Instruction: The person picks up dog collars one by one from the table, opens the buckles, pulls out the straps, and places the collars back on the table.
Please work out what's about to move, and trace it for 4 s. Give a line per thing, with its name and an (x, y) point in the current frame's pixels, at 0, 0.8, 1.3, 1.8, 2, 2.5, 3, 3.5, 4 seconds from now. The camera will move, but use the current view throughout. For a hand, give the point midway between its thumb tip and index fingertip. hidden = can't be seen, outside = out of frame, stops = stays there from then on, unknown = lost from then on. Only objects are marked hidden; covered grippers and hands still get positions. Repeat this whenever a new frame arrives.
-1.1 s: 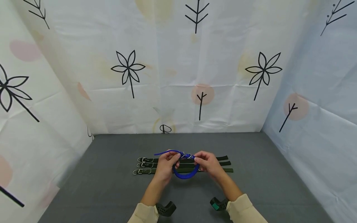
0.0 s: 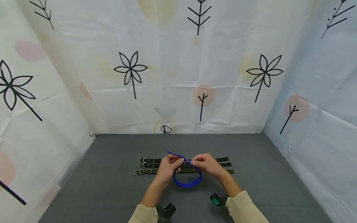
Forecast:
blue dog collar: (187, 185) (187, 191) (190, 193) (188, 192) (187, 187) (187, 181) (184, 174) stops
left hand: (181, 160) (178, 160) (176, 161) (163, 156) (159, 155) (143, 153) (135, 167) (135, 175) (135, 175)
right hand: (192, 165) (194, 166) (195, 168) (207, 161) (214, 159) (229, 164) (232, 175) stops

